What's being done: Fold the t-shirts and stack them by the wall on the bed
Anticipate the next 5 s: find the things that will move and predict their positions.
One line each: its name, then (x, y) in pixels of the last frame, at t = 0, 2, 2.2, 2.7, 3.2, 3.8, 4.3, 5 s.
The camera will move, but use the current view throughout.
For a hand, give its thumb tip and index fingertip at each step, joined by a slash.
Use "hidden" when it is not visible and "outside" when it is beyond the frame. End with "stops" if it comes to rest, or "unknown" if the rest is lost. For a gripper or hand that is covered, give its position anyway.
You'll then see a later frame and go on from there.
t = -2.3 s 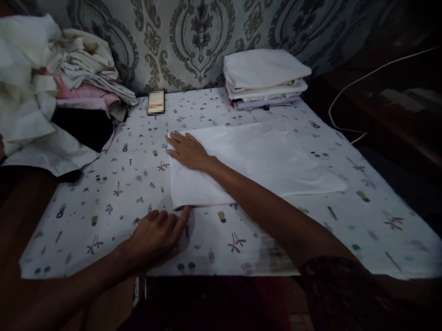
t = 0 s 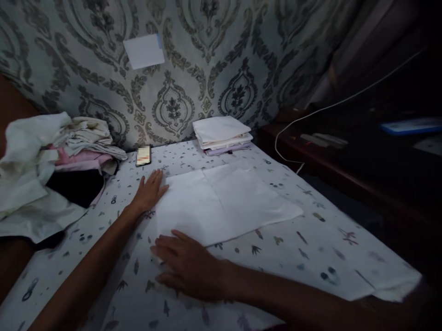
white t-shirt: (221, 202) (216, 207) (226, 207) (266, 194) (268, 201) (268, 199) (260, 194) (260, 194)
left hand: (169, 186)/(166, 174) (161, 178)/(155, 178) (167, 156)/(164, 154) (236, 134)/(233, 131) (256, 151)/(254, 152) (264, 189)/(260, 178) (258, 161)/(256, 155) (214, 155)/(213, 158)
right hand: (159, 276)/(154, 249) (176, 260)/(167, 254) (189, 247)/(183, 249) (316, 210)/(311, 211) (310, 205)/(314, 209) (306, 206)/(300, 192) (254, 217)/(260, 195) (239, 239)/(228, 210)

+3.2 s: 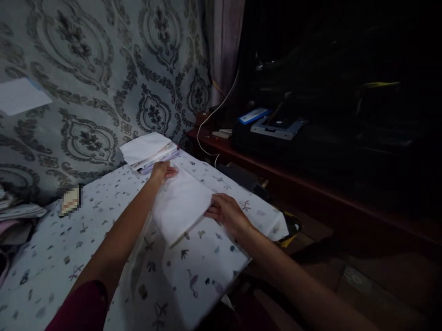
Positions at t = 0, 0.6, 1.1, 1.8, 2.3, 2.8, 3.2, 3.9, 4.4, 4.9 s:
white t-shirt: (181, 204) (175, 205) (170, 202) stops
left hand: (173, 161)/(173, 162) (184, 192)/(184, 182) (180, 167)/(181, 162) (142, 176)/(145, 177) (143, 188)/(141, 190) (142, 186)/(140, 188) (152, 197)/(156, 195) (167, 212)/(171, 206) (169, 214)/(172, 206) (175, 219)/(177, 205)
right hand: (209, 195)/(213, 197) (201, 198)/(199, 187) (180, 221)/(186, 198) (158, 253)/(153, 227) (160, 187)/(164, 178) unknown

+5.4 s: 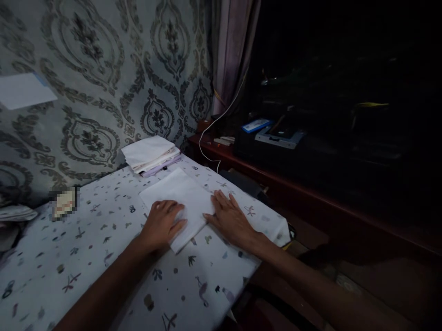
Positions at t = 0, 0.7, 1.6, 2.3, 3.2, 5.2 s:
white t-shirt: (180, 202) (180, 202) (180, 209) (159, 228) (148, 145) (148, 150)
left hand: (184, 218)/(185, 207) (176, 168)/(176, 164) (165, 224)/(164, 222) (122, 241)/(129, 237) (132, 154)/(129, 147) outside
right hand: (201, 214)/(208, 195) (191, 216)/(197, 195) (165, 188)/(158, 183) (175, 193)/(178, 193) (161, 136)/(163, 136) (160, 231)/(158, 226)

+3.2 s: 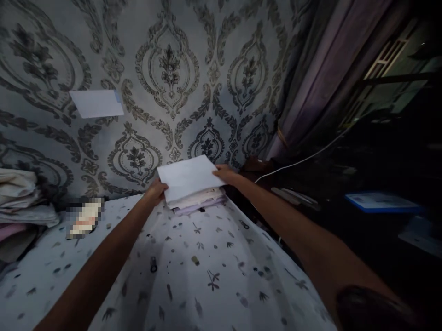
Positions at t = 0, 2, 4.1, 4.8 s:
left hand: (169, 183)/(169, 172) outside outside outside
right hand: (207, 168)/(208, 169) outside/(178, 326) (194, 274)/(193, 250) (199, 237)/(203, 239)

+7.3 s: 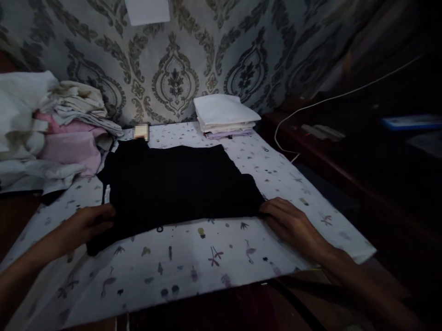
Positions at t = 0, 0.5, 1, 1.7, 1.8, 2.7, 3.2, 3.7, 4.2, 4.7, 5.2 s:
black t-shirt: (173, 187) (178, 203) (180, 215) (188, 214) (189, 213) (187, 209) (182, 202) (175, 200) (174, 205) (177, 205) (184, 210)
right hand: (268, 213)/(258, 215) (282, 228)/(271, 232) (259, 225)/(250, 217) (220, 156)/(217, 156) (221, 151)/(218, 152) (212, 155)/(211, 147) (232, 178)/(226, 168) (253, 196)/(250, 183) (272, 229)/(280, 238) (270, 223)/(268, 212) (280, 239)/(277, 230)

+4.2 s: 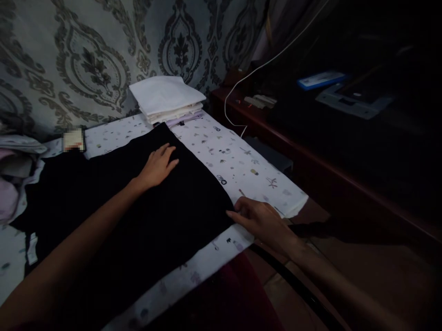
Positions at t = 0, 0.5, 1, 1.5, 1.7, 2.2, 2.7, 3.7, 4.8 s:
black t-shirt: (128, 221) (131, 220) (140, 222) (140, 222) (140, 222) (140, 222) (140, 218) (145, 211) (146, 234)
left hand: (177, 160)/(175, 149) (142, 299)/(156, 282) (137, 315)/(154, 302) (117, 185)/(113, 173) (83, 185)/(80, 175) (37, 174)/(42, 183) (52, 176)/(44, 167) (54, 163)/(49, 165) (26, 264)/(46, 264)
right hand: (228, 211)/(236, 215) (223, 207)/(224, 194) (235, 219)/(233, 208) (130, 169)/(129, 161) (159, 146)/(158, 138) (170, 140)/(170, 131) (170, 140)/(169, 133) (158, 134)/(155, 136) (185, 157)/(181, 155)

